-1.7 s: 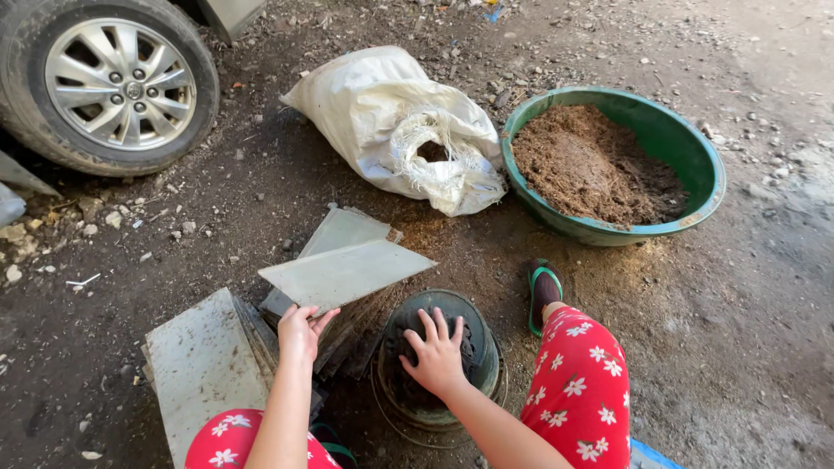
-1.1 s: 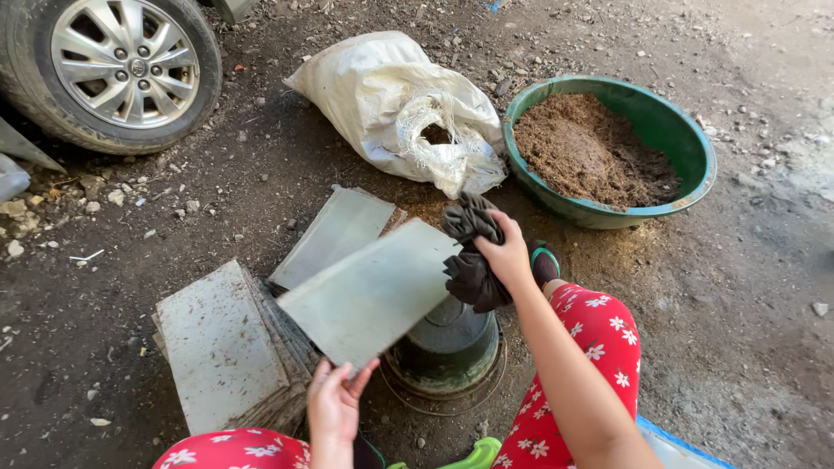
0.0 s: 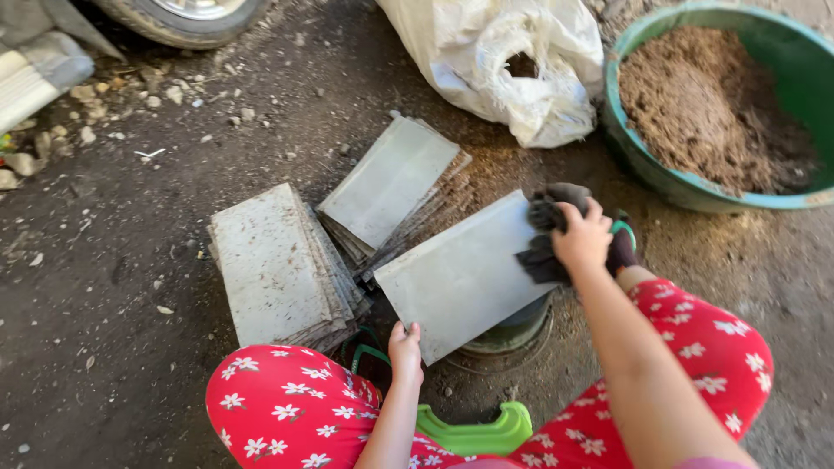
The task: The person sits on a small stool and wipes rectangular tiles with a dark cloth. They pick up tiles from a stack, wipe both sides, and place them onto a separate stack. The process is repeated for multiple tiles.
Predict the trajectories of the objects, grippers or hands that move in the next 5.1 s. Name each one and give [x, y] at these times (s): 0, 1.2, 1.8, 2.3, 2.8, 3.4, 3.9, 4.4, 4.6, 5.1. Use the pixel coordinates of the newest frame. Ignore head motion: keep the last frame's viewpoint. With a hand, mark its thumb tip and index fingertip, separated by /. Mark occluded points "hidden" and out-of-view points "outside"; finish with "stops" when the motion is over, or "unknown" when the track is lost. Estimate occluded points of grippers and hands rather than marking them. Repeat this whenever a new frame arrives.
gray rectangular tile: [467, 275] [475, 280] [451, 274] [492, 280] [492, 280] [490, 290] [475, 269] [491, 277] [498, 278] [487, 287]
dark cloth: [550, 232] [570, 172] [515, 219] [528, 238] [525, 246] [513, 245] [505, 241] [429, 279] [445, 261] [572, 193]
left hand: [415, 322]/[416, 314] [406, 315]/[408, 315] [410, 318]/[407, 314] [474, 340]/[472, 340] [417, 183]/[401, 159] [453, 242]/[428, 197] [419, 294]/[384, 288] [393, 293]/[391, 298] [394, 302]/[391, 307] [390, 306]/[387, 311]
right hand: [555, 232]/[560, 204] [563, 184]/[566, 163] [518, 256]/[507, 231] [537, 250]/[529, 226] [530, 260]/[521, 234] [516, 259]/[506, 235] [503, 267]/[494, 244] [419, 315]/[403, 288] [444, 289]/[431, 265] [562, 200]/[561, 178]

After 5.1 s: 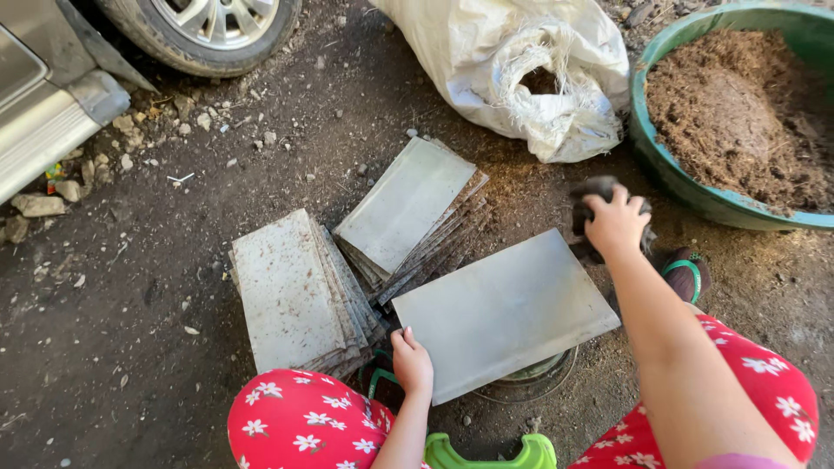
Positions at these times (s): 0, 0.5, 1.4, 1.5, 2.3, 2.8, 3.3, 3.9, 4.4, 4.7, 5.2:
gray rectangular tile: [504, 314] [508, 305] [489, 310] [480, 313] [470, 287] [464, 311] [470, 298] [525, 307] [514, 313] [495, 321] [501, 316]
dark cloth: [597, 211] [456, 310] [594, 213] [536, 223] [571, 133] [525, 215] [571, 246] [618, 229] [650, 229] [544, 270] [501, 270]
left hand: [407, 328]/[405, 332] [406, 322]/[404, 324] [395, 303]/[397, 306] [399, 302]/[403, 303] [400, 287]/[403, 289] [400, 300]/[403, 299] [382, 305]/[386, 313] [430, 333]/[439, 327] [452, 363]/[457, 334] [481, 357]/[473, 345] [446, 352]/[445, 347]
right hand: [586, 219]/[584, 196] [450, 348]/[432, 319] [594, 227]/[598, 199] [542, 246]/[536, 218] [585, 151]/[574, 106] [540, 226]/[523, 203] [587, 211]/[580, 195] [644, 208]/[642, 191] [679, 224]/[699, 200] [564, 241]/[557, 233] [489, 287]/[477, 265]

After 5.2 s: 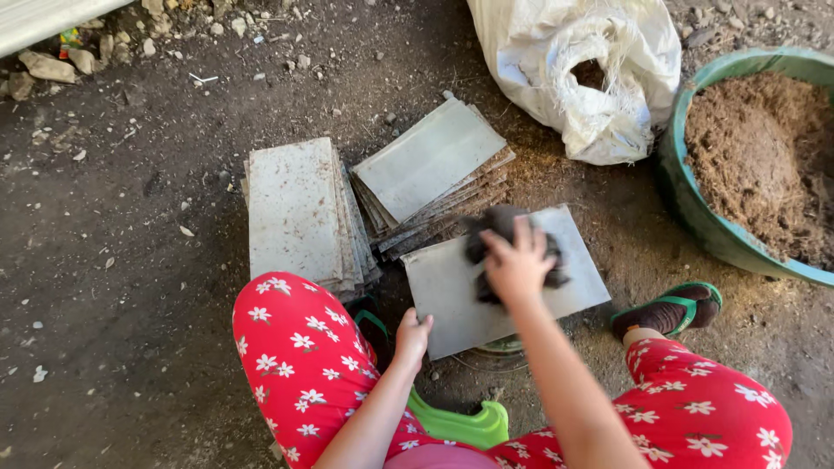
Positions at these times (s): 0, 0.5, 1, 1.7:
gray rectangular tile: [502, 287] [505, 281] [499, 289] [518, 273]
dark cloth: [508, 248] [603, 206] [549, 219] [466, 274]
left hand: [433, 313]/[432, 308] [426, 302]/[430, 300] [425, 304]/[429, 301] [422, 289]/[433, 290]
right hand: [492, 262]/[487, 238] [599, 207]/[597, 185] [531, 229]/[523, 210] [432, 305]/[427, 274]

